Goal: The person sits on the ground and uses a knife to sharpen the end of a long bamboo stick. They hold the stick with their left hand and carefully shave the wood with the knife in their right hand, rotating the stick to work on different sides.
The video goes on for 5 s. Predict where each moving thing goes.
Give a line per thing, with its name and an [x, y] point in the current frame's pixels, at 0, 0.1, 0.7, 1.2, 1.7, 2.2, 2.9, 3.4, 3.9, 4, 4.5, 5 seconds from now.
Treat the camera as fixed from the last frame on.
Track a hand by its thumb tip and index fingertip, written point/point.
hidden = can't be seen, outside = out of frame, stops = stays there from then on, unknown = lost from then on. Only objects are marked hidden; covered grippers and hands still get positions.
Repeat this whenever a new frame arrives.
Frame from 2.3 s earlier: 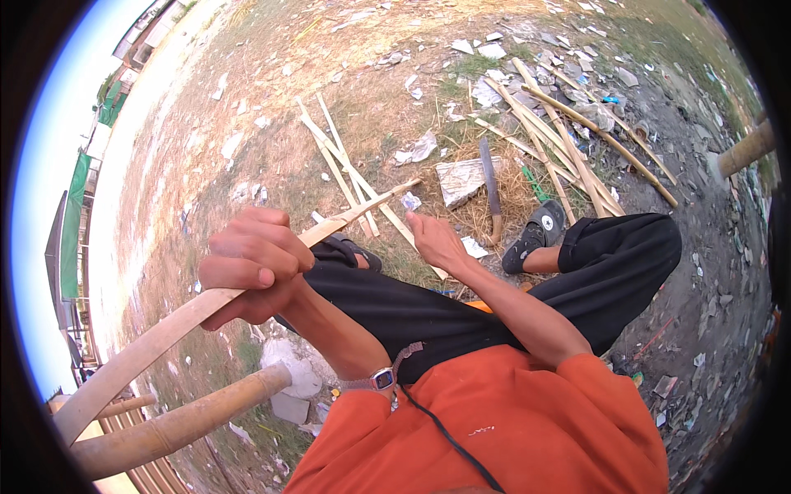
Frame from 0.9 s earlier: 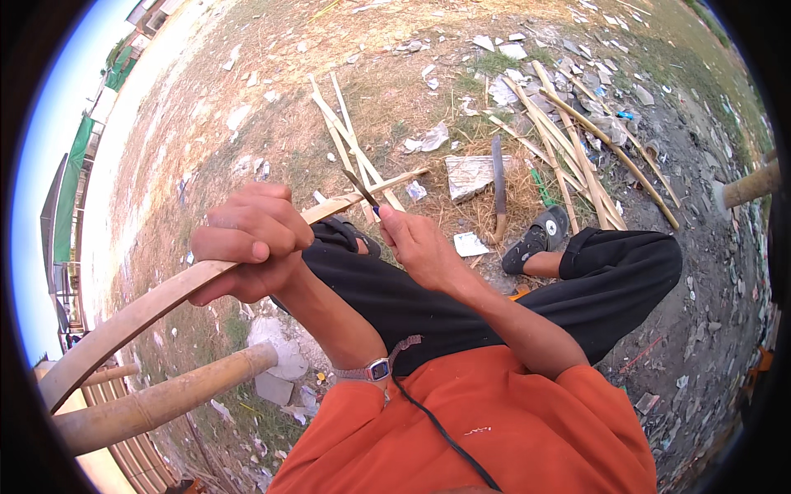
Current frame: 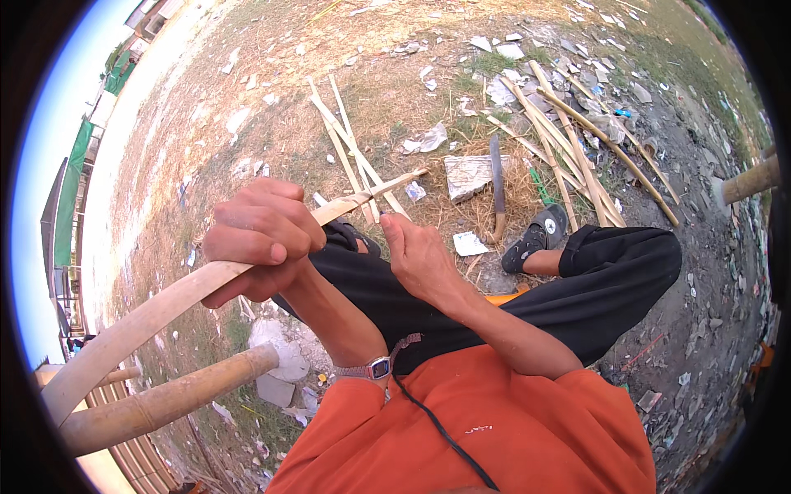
small blue-handled knife: [377, 207] [378, 205] [390, 206] [395, 206] [404, 207] [409, 202] [403, 191] [446, 168] [379, 206] [381, 203] [378, 206] [383, 200]
left hand: [202, 310]/[274, 250] [197, 305]/[267, 245] [196, 311]/[270, 258] [200, 313]/[267, 270] [189, 304]/[260, 259] [183, 302]/[250, 258] [182, 305]/[249, 262] [186, 299]/[254, 251] [194, 307]/[267, 254] [195, 309]/[268, 253] [191, 304]/[266, 251] [191, 300]/[263, 250]
right hand: [385, 221]/[392, 241] [386, 217]/[395, 237] [398, 216]/[406, 236] [401, 212]/[408, 229] [410, 209]/[416, 225] [411, 204]/[415, 220] [412, 196]/[415, 210] [446, 171]/[456, 190] [389, 214]/[394, 232] [391, 213]/[394, 229] [385, 220]/[392, 239] [390, 210]/[392, 226]

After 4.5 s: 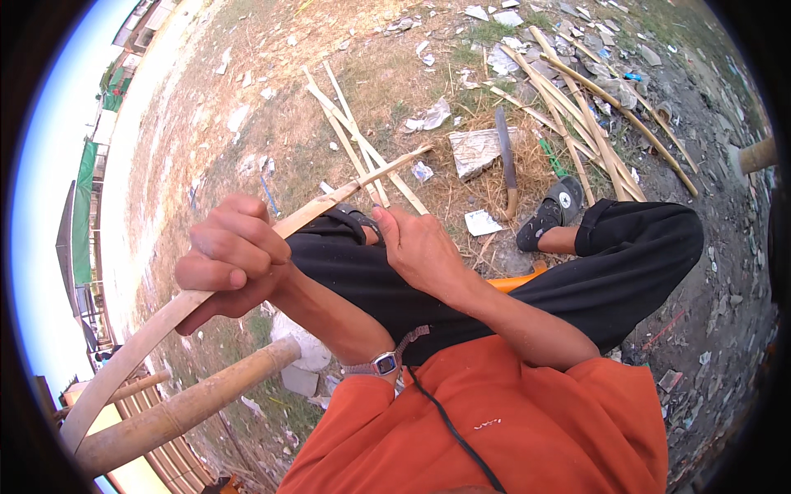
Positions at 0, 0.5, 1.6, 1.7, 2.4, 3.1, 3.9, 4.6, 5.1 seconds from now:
long tapered bamboo stick: [294, 222] [300, 223] [282, 227] [286, 225] [288, 229] [288, 220] [286, 244] [297, 235] [285, 237]
small blue-handled knife: [370, 201] [377, 193] [381, 179] [387, 177] [391, 177] [416, 168] [362, 210] [382, 196] [387, 184]
left hand: [180, 338]/[237, 281] [181, 332]/[236, 279] [172, 324]/[221, 274] [175, 321]/[223, 272] [174, 331]/[224, 283] [178, 334]/[226, 283] [193, 349]/[237, 308] [192, 343]/[242, 299] [185, 336]/[236, 292]
right hand: [377, 216]/[389, 234] [384, 203]/[391, 218] [390, 190]/[402, 202] [391, 190]/[402, 201] [400, 185]/[409, 201] [418, 174]/[427, 189] [374, 218]/[386, 229] [391, 203]/[397, 216] [393, 192]/[404, 207]

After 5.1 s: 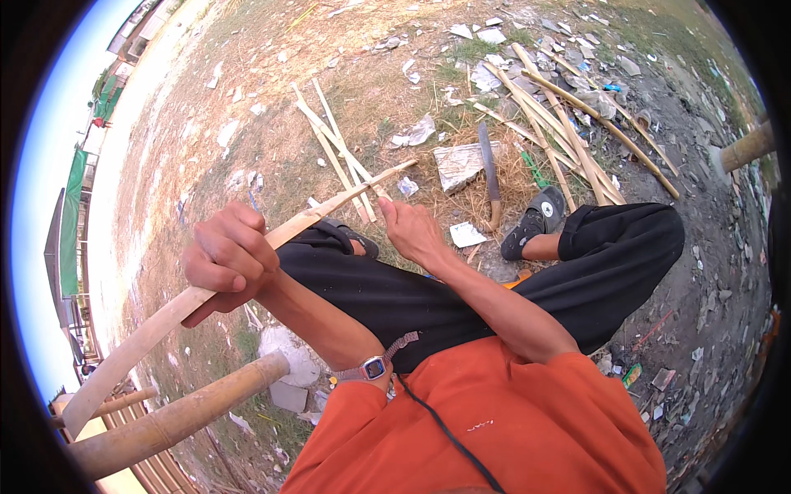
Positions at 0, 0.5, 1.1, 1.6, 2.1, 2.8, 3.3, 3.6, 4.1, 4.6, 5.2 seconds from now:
long tapered bamboo stick: [287, 231] [289, 227] [293, 219] [278, 227] [270, 227] [277, 229] [275, 230] [278, 223] [268, 207] [288, 210] [288, 228]
small blue-handled knife: [377, 194] [385, 188] [403, 179] [401, 179] [403, 177] [350, 218] [367, 202] [384, 197] [379, 191] [358, 207] [356, 204]
left hand: [183, 325]/[237, 282] [183, 327]/[238, 282] [187, 327]/[241, 279] [170, 327]/[228, 281] [161, 317]/[217, 281] [175, 329]/[225, 286] [178, 329]/[226, 289] [182, 326]/[234, 281] [187, 301]/[246, 256] [213, 318]/[259, 279] [217, 326]/[266, 278]
right hand: [383, 201]/[393, 217] [392, 196]/[399, 212] [405, 187]/[412, 208] [404, 182]/[411, 198] [406, 184]/[415, 199] [366, 223]/[376, 240] [371, 217]/[385, 231] [383, 208]/[393, 221] [387, 199]/[394, 219] [369, 209]/[384, 232] [367, 205]/[387, 231]

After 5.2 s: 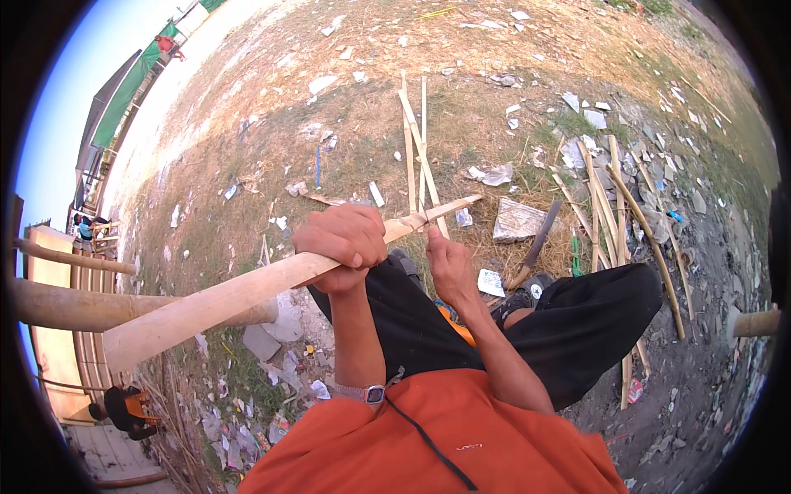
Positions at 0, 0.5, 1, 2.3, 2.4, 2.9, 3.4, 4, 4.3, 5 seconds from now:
long tapered bamboo stick: [393, 230] [381, 231] [387, 239] [381, 245] [379, 245] [374, 224] [378, 224] [378, 223] [379, 223] [364, 211]
small blue-handled knife: [428, 221] [443, 222] [450, 220] [440, 220] [445, 221] [467, 220] [418, 229] [428, 220] [432, 219] [424, 208]
left hand: [289, 280]/[349, 259] [341, 273]/[354, 267] [302, 282]/[348, 270] [281, 291]/[332, 274] [283, 291]/[329, 274] [252, 270]/[323, 249] [261, 275]/[329, 243] [261, 271]/[329, 240] [261, 268]/[328, 237] [251, 234]/[312, 204]
right hand: [439, 228]/[441, 256] [448, 226]/[452, 251] [451, 225]/[454, 249] [446, 227]/[450, 253] [447, 228]/[451, 256] [464, 230]/[460, 239] [424, 242]/[428, 256] [436, 231]/[438, 245] [437, 229]/[438, 242] [429, 219]/[436, 233]

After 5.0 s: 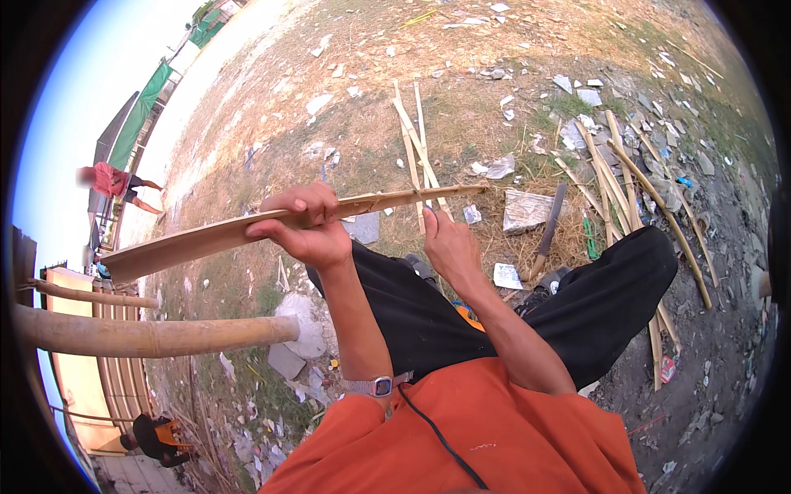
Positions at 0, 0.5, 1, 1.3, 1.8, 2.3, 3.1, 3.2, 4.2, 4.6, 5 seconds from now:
long tapered bamboo stick: [352, 206] [391, 202] [383, 204] [405, 210] [407, 202] [405, 200] [398, 201] [397, 197] [393, 199] [402, 207] [407, 207]
small blue-handled knife: [423, 204] [432, 198] [508, 239] [444, 200] [472, 196] [459, 203] [451, 203] [459, 198] [461, 196] [452, 217] [446, 216]
left hand: [249, 239]/[303, 206] [273, 224]/[338, 194] [269, 210]/[330, 183] [283, 225]/[351, 192] [284, 229]/[352, 194] [275, 233]/[345, 198] [271, 236]/[337, 199] [268, 231]/[337, 196] [259, 241]/[332, 216] [275, 264]/[349, 237] [277, 264]/[354, 237]
right hand: [429, 214]/[438, 227] [441, 207]/[450, 221] [506, 228]/[511, 239] [456, 207]/[457, 219] [475, 206]/[479, 221] [461, 212]/[466, 224] [461, 209]/[465, 222] [464, 208]/[468, 220] [471, 198]/[468, 218] [456, 227]/[456, 243] [454, 227]/[452, 242]

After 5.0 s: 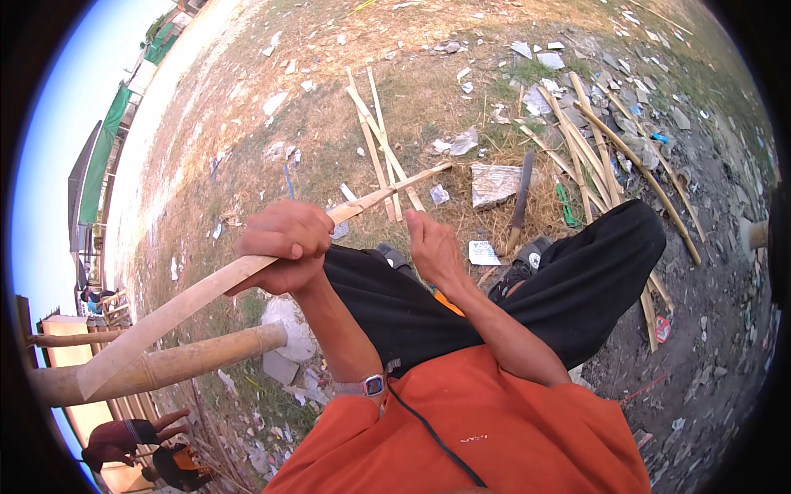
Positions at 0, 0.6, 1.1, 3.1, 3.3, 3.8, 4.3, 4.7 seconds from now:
long tapered bamboo stick: [341, 212] [348, 215] [345, 205] [324, 211] [330, 211] [342, 208] [344, 208] [349, 210]
small blue-handled knife: [403, 205] [417, 194] [420, 187] [392, 179] [387, 215] [382, 216] [406, 202] [407, 202]
left hand: [219, 296]/[290, 254] [226, 299]/[299, 255] [218, 284]/[288, 242] [213, 290]/[277, 249] [222, 288]/[288, 245] [228, 286]/[293, 235] [232, 290]/[299, 239] [238, 298]/[307, 246]
right hand: [412, 216]/[414, 230] [424, 200]/[426, 215] [425, 195]/[425, 201] [405, 190]/[408, 216] [391, 225]/[396, 243] [389, 223]/[394, 242] [408, 209]/[414, 225] [416, 207]/[416, 228]

